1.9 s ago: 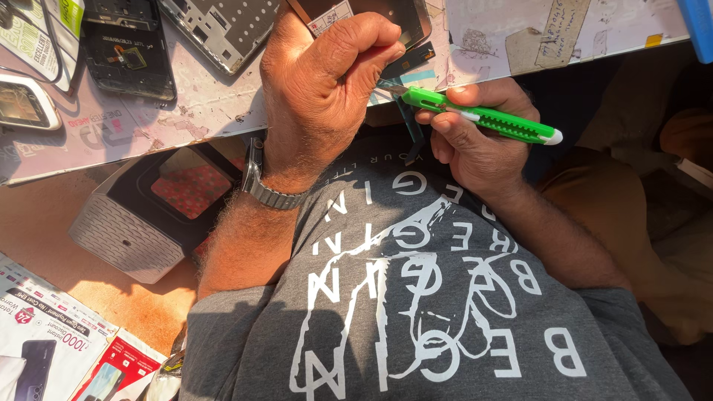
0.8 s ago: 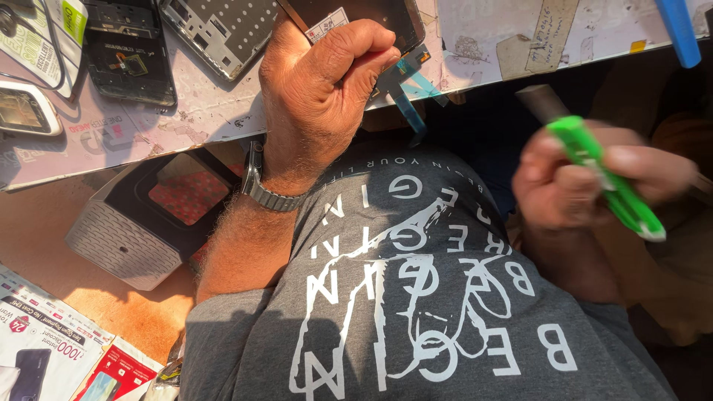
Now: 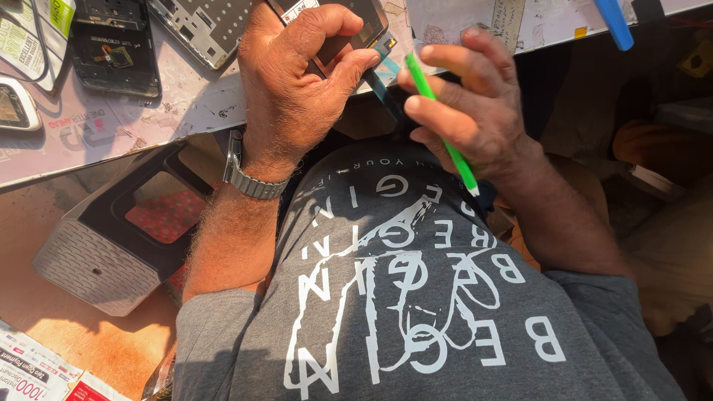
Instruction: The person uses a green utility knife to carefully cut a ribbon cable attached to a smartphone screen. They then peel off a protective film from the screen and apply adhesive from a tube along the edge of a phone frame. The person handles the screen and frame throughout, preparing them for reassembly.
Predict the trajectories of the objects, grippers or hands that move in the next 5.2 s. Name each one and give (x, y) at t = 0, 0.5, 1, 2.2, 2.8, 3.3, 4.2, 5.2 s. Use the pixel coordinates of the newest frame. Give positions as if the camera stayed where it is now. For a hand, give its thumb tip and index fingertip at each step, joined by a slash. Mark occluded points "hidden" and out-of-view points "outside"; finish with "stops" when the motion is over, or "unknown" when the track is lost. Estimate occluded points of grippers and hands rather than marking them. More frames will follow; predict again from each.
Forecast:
green utility knife: (439, 120) (508, 111) (427, 93) (523, 95) (495, 93) (494, 83) stops
smartphone screen with ribbon cable: (334, 17) (331, 1) (337, 3) (379, 27) (394, 34) stops
left hand: (376, 51)/(351, 25) (367, 44)/(348, 26) (372, 50)/(359, 35) (373, 59)/(363, 34) (378, 60)/(382, 33) stops
right hand: (409, 138)/(422, 107) (471, 125)/(487, 85) (403, 94)/(405, 75) (485, 94)/(488, 67) (481, 98)/(488, 79) (475, 89)/(485, 65) stops

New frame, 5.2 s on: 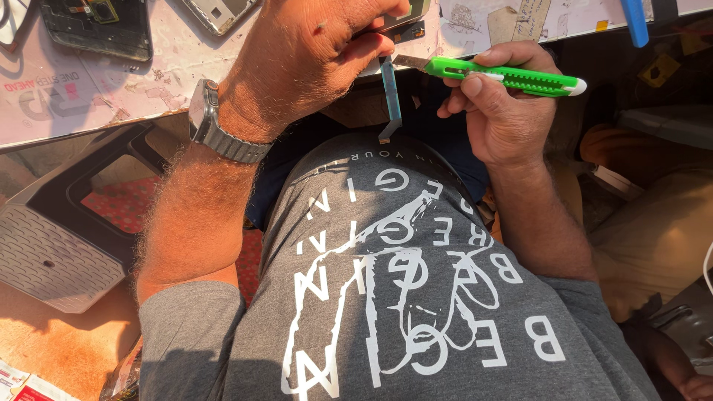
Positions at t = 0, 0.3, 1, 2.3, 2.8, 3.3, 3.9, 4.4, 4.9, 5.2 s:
green utility knife: (495, 76) (496, 93) (494, 77) (519, 77) (512, 87) (506, 87) (508, 85) (502, 90) (498, 92) (488, 92)
smartphone screen with ribbon cable: (410, 13) (406, 13) (399, 11) (412, 8) (414, 9) (415, 10) (415, 9) (414, 9) (409, 7) outside
right hand: (478, 77)/(484, 60) (469, 90)/(482, 71) (471, 79)/(478, 58) (443, 63)/(454, 53) (442, 66)/(452, 62) (444, 68)/(451, 62) (440, 68)/(446, 65) (441, 70)/(447, 64) (436, 70)/(445, 67) (425, 70)/(435, 59)

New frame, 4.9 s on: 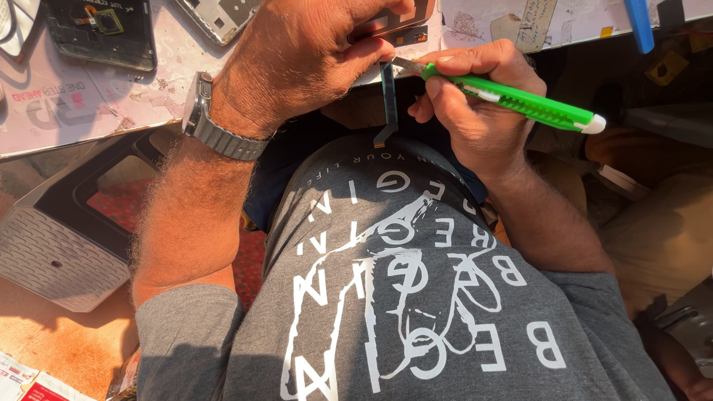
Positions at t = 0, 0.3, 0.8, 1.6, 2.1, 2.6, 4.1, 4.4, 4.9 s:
green utility knife: (501, 96) (491, 97) (486, 87) (505, 83) (507, 84) (508, 83) (513, 75) (509, 79) (509, 78)
smartphone screen with ribbon cable: (412, 11) outside outside outside (409, 6) (408, 9) stops
left hand: (382, 50)/(391, 13) (386, 41)/(386, 20) (398, 39)/(403, 7) (394, 41)/(395, 15) (391, 41)/outside stops
right hand: (439, 74)/(448, 71) (428, 74)/(437, 63) (431, 64)/(442, 55) (448, 63)/(455, 54) (448, 64)/(455, 57) (448, 64)/(456, 58) (448, 63)/(455, 57) (448, 65)/(458, 56) (443, 66)/(449, 63)

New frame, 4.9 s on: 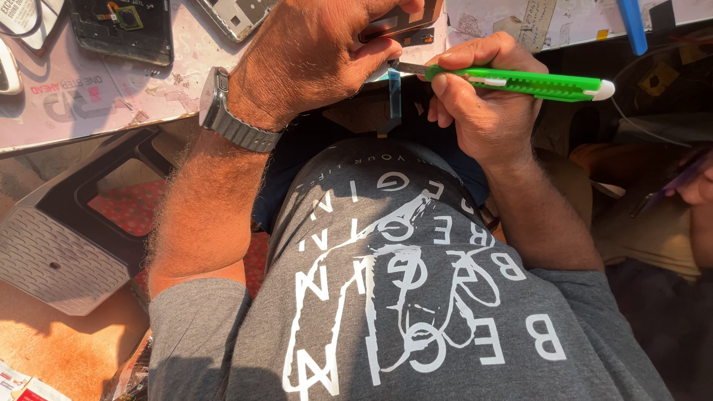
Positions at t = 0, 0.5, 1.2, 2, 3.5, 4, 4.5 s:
green utility knife: (509, 81) (509, 83) (508, 93) hidden outside stops
smartphone screen with ribbon cable: (408, 16) (397, 19) (394, 20) outside outside outside outside
left hand: (391, 45)/(402, 7) (388, 53)/(395, 9) (393, 73)/(384, 9) (390, 69)/(395, 4) (411, 69)/(411, 3) (410, 69)/(412, 5) (405, 72)/(410, 2)
right hand: (445, 70)/(452, 67) (443, 75)/(452, 67) (441, 87)/(448, 81) unknown

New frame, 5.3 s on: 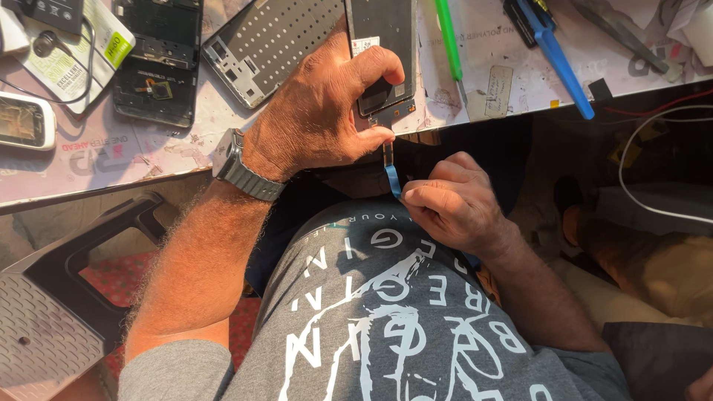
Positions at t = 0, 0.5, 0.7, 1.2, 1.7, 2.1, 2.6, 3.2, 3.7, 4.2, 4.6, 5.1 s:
smartphone screen with ribbon cable: (382, 31) (380, 19) (375, 12) (379, 21) (381, 9) (378, 15) outside (374, 41) (411, 22) (381, 48) (353, 52) (362, 46)
left hand: (390, 135)/(391, 80) (389, 143)/(392, 82) (388, 147)/(391, 84) (397, 133)/(392, 80) (375, 87)/(391, 62) (373, 85)/(392, 62) (353, 80)/(392, 59) (345, 94)/outside (369, 130)/(379, 83) (302, 54)/(368, 62) (311, 15)/(390, 22) outside/(381, 1)
right hand: (400, 195)/(412, 189) (410, 197)/(416, 188) (429, 186)/(436, 178) (430, 176)/(438, 168) (459, 143)/(482, 119) (430, 368)/(435, 370) (457, 79)/(477, 64) (431, 62)/(415, 30) (448, 56)/(451, 45) (422, 74)/(420, 60) (391, 120)/(430, 55) (398, 201)/(351, 113)

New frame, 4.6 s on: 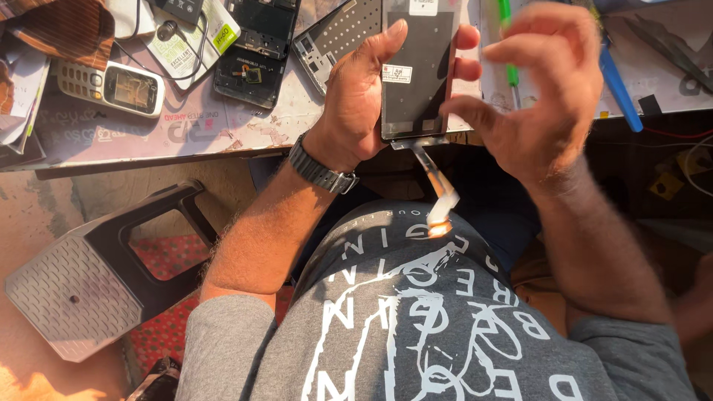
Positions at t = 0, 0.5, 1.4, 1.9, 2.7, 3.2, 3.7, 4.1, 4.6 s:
smartphone screen with ribbon cable: (419, 56) (426, 51) (440, 68) (443, 62) (471, 54) (468, 52) (467, 55) (469, 65) (456, 53)
left hand: (389, 20)/(455, 32) outside/(448, 13) (384, 13)/(474, 41) (401, 23)/(485, 34) (409, 166)/(421, 96) (426, 158)/(425, 100) (422, 154)/(427, 109) (415, 158)/(421, 123) (412, 151)/(415, 114)
right hand: (444, 121)/(487, 64) (442, 197)/(405, 113) (435, 134)/(438, 20) (448, 157)/(472, 111) (445, 153)/(472, 108) (439, 144)/(466, 105) (440, 147)/(468, 108) (442, 156)/(465, 121) (446, 155)/(466, 109)

